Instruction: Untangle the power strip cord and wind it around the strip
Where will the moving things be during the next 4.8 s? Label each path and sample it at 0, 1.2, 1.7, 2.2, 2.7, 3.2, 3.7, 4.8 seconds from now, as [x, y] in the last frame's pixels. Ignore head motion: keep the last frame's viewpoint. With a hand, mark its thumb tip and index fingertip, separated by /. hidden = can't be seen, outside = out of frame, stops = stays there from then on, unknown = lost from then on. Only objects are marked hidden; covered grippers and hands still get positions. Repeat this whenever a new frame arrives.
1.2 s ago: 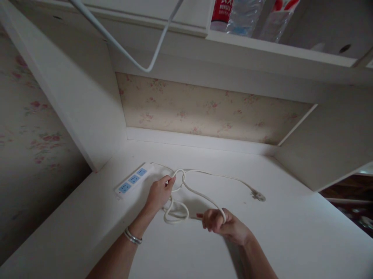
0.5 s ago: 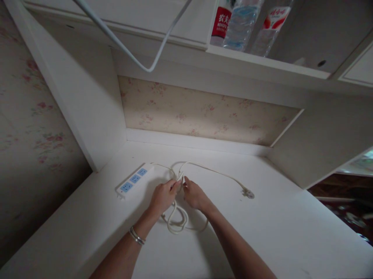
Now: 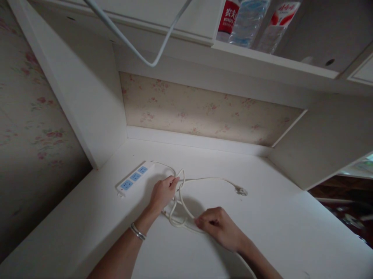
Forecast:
left hand: [178, 179]/[176, 186] [176, 178]/[175, 184] [175, 175]/[178, 177] [181, 183]/[179, 190] [178, 177]/[180, 183] [178, 176]/[180, 177] [180, 179]/[178, 174] [158, 170]/[156, 179]
right hand: [196, 220]/[207, 239] [181, 185]/[182, 189] unknown

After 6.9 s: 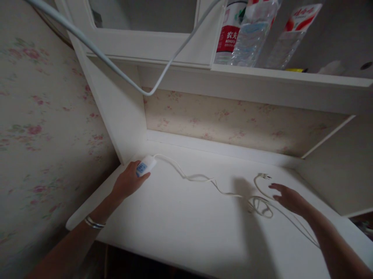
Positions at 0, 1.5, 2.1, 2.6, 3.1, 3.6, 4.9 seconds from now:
white power strip with cord: [140, 170] [187, 199] [176, 181] [189, 200] [197, 214] [192, 192] [201, 218]
left hand: [148, 173]/[141, 163] [185, 205]/[195, 189] [176, 185]/[184, 167] [186, 205]/[197, 191] [196, 222]/[206, 207] [191, 199]/[199, 184] [205, 229]/[205, 213]
right hand: [273, 189]/[268, 187] [204, 177]/[206, 185] [197, 203]/[201, 207] [201, 186]/[210, 195] [203, 166]/[207, 185] [202, 184]/[205, 199] [202, 172]/[208, 190]

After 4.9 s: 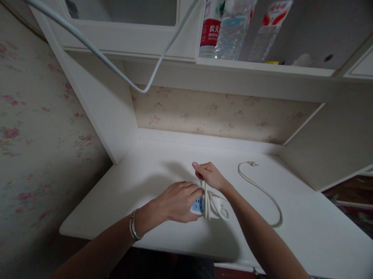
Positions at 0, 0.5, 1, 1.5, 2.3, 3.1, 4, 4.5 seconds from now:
white power strip with cord: [196, 205] [186, 180] [180, 171] [170, 168] [141, 153] [167, 161] [176, 176] [193, 204]
left hand: [201, 214]/[200, 200] [192, 187]/[189, 175] [185, 177]/[180, 168] [176, 174]/[172, 166] [148, 154]/[141, 153] [170, 165]/[167, 156] [176, 179]/[176, 173] [193, 211]/[194, 197]
right hand: [195, 163]/[202, 180] [193, 179]/[195, 189] [195, 197]/[193, 185] [205, 186]/[204, 176] [217, 201]/[222, 209] [179, 171]/[184, 157] [186, 181]/[193, 180] [193, 164]/[198, 181]

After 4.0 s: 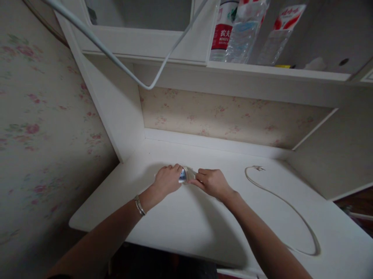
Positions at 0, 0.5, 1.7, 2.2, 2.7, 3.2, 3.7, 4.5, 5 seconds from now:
white power strip with cord: [181, 176] [198, 205] [191, 181] [195, 193] [201, 199] [201, 202] [195, 186] [189, 179] [192, 181]
left hand: [181, 179]/[181, 173] [198, 212]/[199, 198] [191, 187]/[191, 174] [195, 203]/[198, 189] [200, 209]/[201, 195] [198, 207]/[201, 195] [195, 195]/[194, 181] [192, 185]/[192, 170] [193, 188]/[193, 169]
right hand: [191, 182]/[199, 181] [199, 165]/[204, 182] [196, 207]/[203, 211] [212, 178]/[217, 187] [206, 172]/[209, 182] [205, 172]/[206, 182] unknown

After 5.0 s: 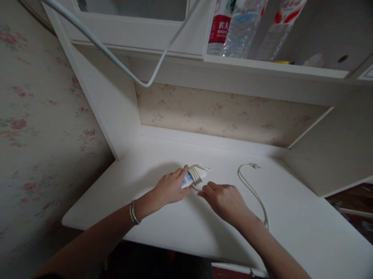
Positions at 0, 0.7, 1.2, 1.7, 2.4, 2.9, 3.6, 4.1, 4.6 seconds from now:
white power strip with cord: [188, 178] [187, 175] [202, 205] [192, 178] [195, 195] [199, 190] [188, 176] [201, 209] [197, 184]
left hand: [189, 185]/[189, 166] [188, 181]/[187, 164] [198, 214]/[200, 199] [191, 186]/[190, 170] [191, 200]/[194, 191] [194, 198]/[196, 184] [183, 182]/[184, 174] [192, 212]/[196, 200] [189, 190]/[192, 176]
right hand: [202, 194]/[207, 195] [205, 193]/[210, 195] [197, 173]/[211, 186] [198, 184]/[200, 192] [202, 177]/[212, 187] unknown

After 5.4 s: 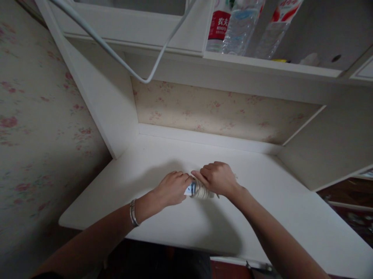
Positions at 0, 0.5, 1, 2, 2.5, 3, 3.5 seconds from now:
white power strip with cord: [194, 188] [198, 193] [196, 185] [194, 191] [197, 197] [197, 193] [202, 181]
left hand: [187, 193]/[192, 184] [188, 200]/[194, 185] [193, 196]/[194, 178] [191, 196]/[193, 190] [193, 203]/[194, 193] [196, 199]/[198, 178] [198, 187]/[196, 170]
right hand: [195, 174]/[205, 179] [202, 169]/[200, 183] [201, 188]/[201, 197] [194, 190]/[199, 195] [197, 191]/[199, 181] [200, 188]/[196, 178] [205, 191]/[208, 183]

